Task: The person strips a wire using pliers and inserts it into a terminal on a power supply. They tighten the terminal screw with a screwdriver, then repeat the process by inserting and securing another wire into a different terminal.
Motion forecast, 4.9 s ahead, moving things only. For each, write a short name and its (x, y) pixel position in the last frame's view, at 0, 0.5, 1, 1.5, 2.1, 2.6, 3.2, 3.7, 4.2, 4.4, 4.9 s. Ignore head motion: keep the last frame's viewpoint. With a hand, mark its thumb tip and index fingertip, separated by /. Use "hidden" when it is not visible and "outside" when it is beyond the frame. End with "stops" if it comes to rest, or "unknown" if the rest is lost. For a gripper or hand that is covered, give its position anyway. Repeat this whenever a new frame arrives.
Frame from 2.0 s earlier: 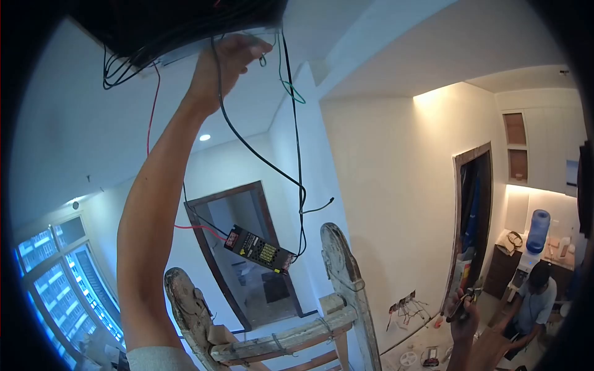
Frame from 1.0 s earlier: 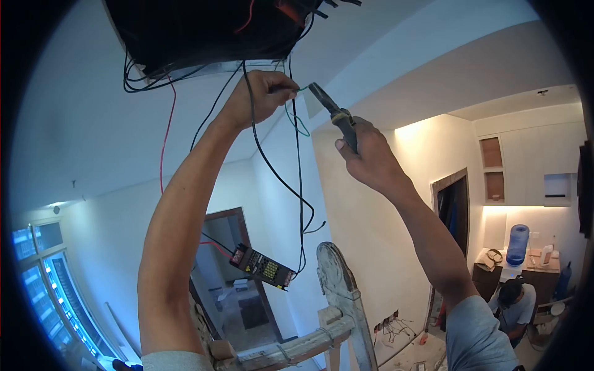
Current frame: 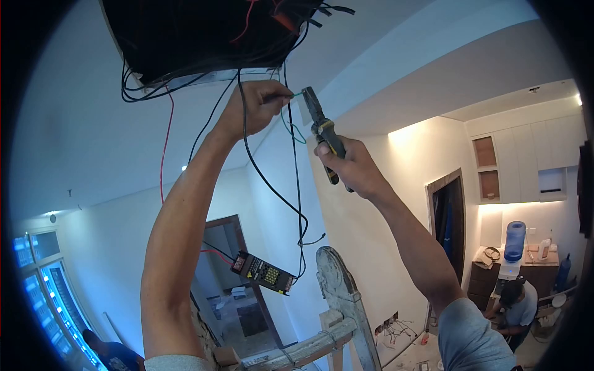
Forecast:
pliers with black and yellow handles: (323, 128) (324, 117) (323, 118) (325, 117) (326, 117) (329, 108) (333, 121) (351, 104) (352, 134) (351, 125) (347, 118)
green wire with taped splice: (291, 96) (297, 101) (296, 102) (297, 102) (297, 103) (299, 95) (307, 100) (287, 106) (298, 113) stops
left hand: (285, 97)/(290, 96) (289, 103)/(293, 103) (289, 102)/(293, 103) (290, 103)/(294, 103) (289, 105)/(295, 104) (293, 95)/(296, 96) (301, 98)/(303, 96) (279, 101)/(284, 102) (289, 113)/(293, 111) stops
right hand: (319, 144)/(330, 160) (319, 135)/(328, 149) (318, 137)/(325, 148) (320, 137)/(328, 143) (322, 137)/(332, 145) (324, 125)/(340, 126) (332, 147)/(336, 144) (343, 123)/(349, 126) (369, 146)/(378, 141) (385, 133)/(385, 129) (382, 121)/(382, 113)

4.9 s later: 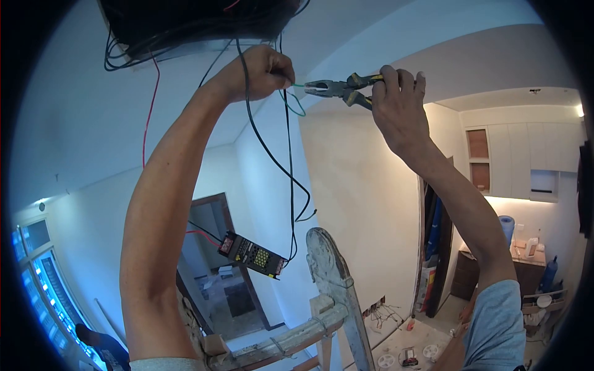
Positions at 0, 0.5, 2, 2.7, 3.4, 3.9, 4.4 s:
pliers with black and yellow handles: (347, 91) (349, 95) (347, 112) (342, 92) (342, 106) (336, 117) (346, 129)
green wire with taped splice: (293, 84) (295, 86) (291, 77) (287, 80) (280, 70) (275, 93) (281, 72)
left hand: (285, 81)/(288, 81) (283, 83)/(287, 82) (285, 71)/(292, 70) (281, 71)/(286, 73) (280, 71)/(282, 68) (278, 91)/(277, 78) (278, 122)/(284, 102)
right hand: (385, 97)/(386, 89) (382, 99)/(385, 95) (345, 125)/(362, 142) (377, 101)/(380, 98) (364, 124)/(373, 115) (349, 131)/(361, 124) (345, 143)/(358, 150)

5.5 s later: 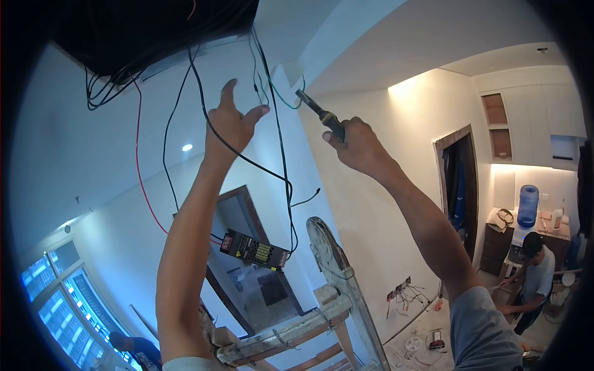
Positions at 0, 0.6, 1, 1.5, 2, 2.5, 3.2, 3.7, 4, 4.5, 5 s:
pliers with black and yellow handles: (328, 119) (316, 122) (330, 120) (323, 115) (320, 113) (320, 113) (324, 113) stops
left hand: (261, 103)/(249, 99) (288, 106)/(284, 96) (272, 104)/(277, 95) (272, 107)/(282, 100) (272, 110)/(282, 102) (273, 109)/(282, 102) (288, 102)/(289, 100) stops
right hand: (326, 131)/(345, 141) (313, 137)/(336, 156) (326, 135)/(354, 156) (318, 128)/(347, 149) (316, 127)/(342, 147) (317, 126)/(339, 146) (321, 125)/(342, 148) (319, 123)/(340, 144) (318, 124)/(338, 145) (319, 126)/(337, 145) (322, 126)/(338, 138)

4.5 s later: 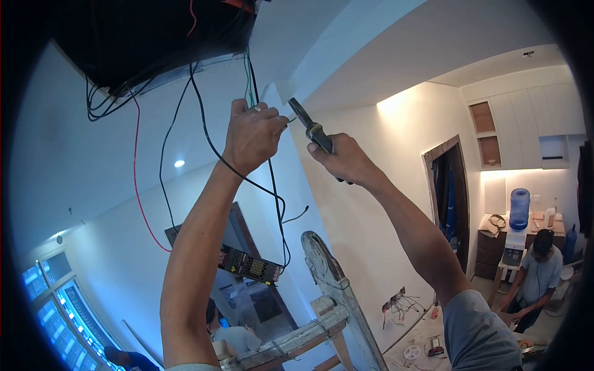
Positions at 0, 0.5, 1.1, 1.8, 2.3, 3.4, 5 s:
pliers with black and yellow handles: (315, 132) (318, 131) (313, 127) (326, 141) (355, 153) (335, 126) (463, 322)
green wire: (289, 121) (291, 120) (292, 117) (292, 124) (279, 130) (280, 130) hidden
left hand: (281, 124)/(282, 123) (283, 122)/(285, 122) (284, 119)/(285, 117) (281, 127)/(288, 128) (266, 130)/(273, 125) (267, 128)/(273, 129) (275, 116)/(275, 118)
right hand: (312, 144)/(329, 162) (315, 144)/(330, 155) (316, 152)/(327, 143) (322, 151)/(336, 150) (358, 168)/(373, 159) (364, 124)/(364, 117) (483, 312)/(459, 324)

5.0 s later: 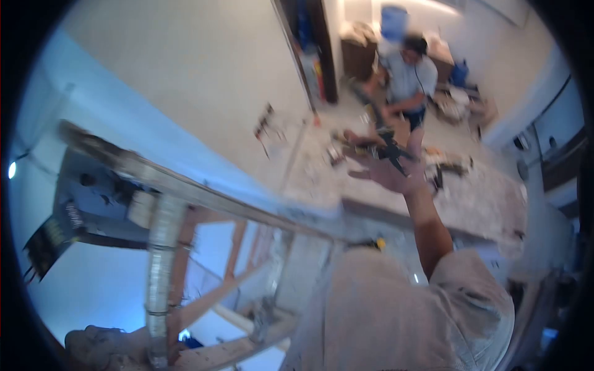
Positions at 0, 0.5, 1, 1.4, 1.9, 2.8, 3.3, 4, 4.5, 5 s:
pliers with black and yellow handles: (382, 144) (370, 216) (362, 246) (366, 244) hidden hidden hidden hidden hidden hidden

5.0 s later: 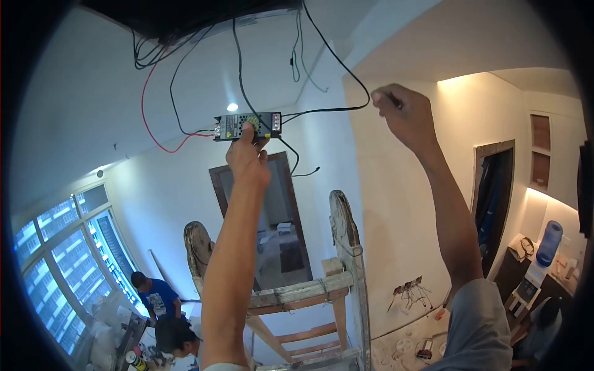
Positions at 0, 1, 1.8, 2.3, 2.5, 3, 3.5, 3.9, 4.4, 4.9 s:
black power supply: (248, 126) (255, 105) (254, 112) (251, 107) (249, 102) (252, 99) (251, 104) (258, 100) (247, 99) (242, 96)
left hand: (248, 121)/(250, 125) (244, 104)/(254, 104) (250, 109)/(254, 111) (246, 105)/(254, 106) (239, 103)/(250, 100) (244, 97)/(256, 95) (241, 105)/(252, 102) (248, 101)/(258, 97) (235, 99)/(249, 96) (230, 97)/(242, 93)
right hand: (378, 94)/(376, 96) (363, 73)/(356, 62) (275, 136)/(277, 111) (300, 132)/(293, 115) (359, 84)/(354, 77) (315, 131)/(308, 121) (329, 93)/(325, 86) (336, 103)/(337, 99) (299, 109)/(296, 105) (293, 63)/(289, 70)

